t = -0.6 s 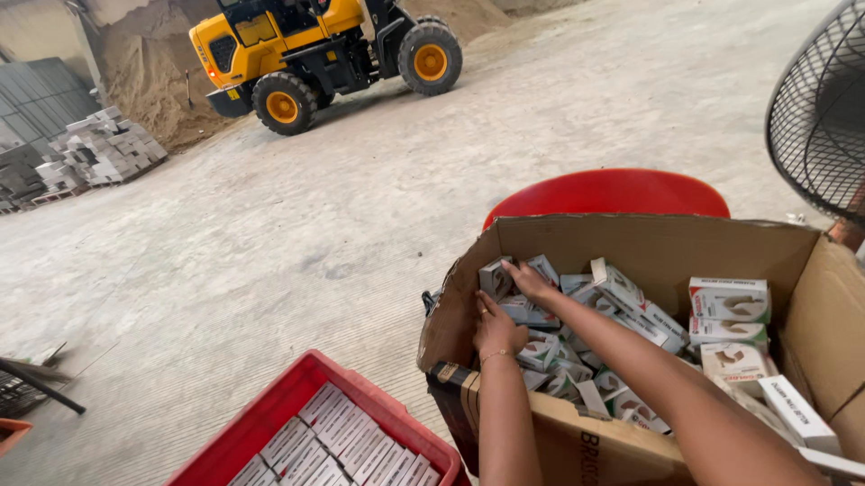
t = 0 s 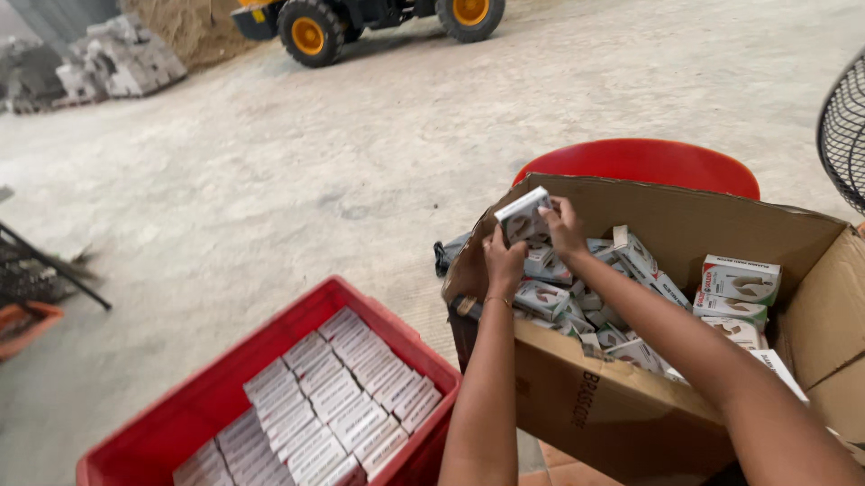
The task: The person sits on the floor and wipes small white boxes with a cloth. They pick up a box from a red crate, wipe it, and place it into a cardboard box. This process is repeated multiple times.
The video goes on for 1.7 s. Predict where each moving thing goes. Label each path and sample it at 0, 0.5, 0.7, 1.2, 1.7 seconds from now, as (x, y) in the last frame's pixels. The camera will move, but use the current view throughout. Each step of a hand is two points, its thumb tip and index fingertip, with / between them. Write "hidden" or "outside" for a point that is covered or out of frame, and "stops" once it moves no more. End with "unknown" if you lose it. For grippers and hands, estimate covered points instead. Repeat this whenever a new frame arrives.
small white printed box: (524, 217) (478, 305) (440, 444) outside outside
left hand: (525, 250)/(499, 225) (492, 378)/(451, 325) outside/(425, 474) outside outside
right hand: (539, 205)/(544, 198) (508, 324)/(506, 272) (468, 460)/(450, 407) outside outside

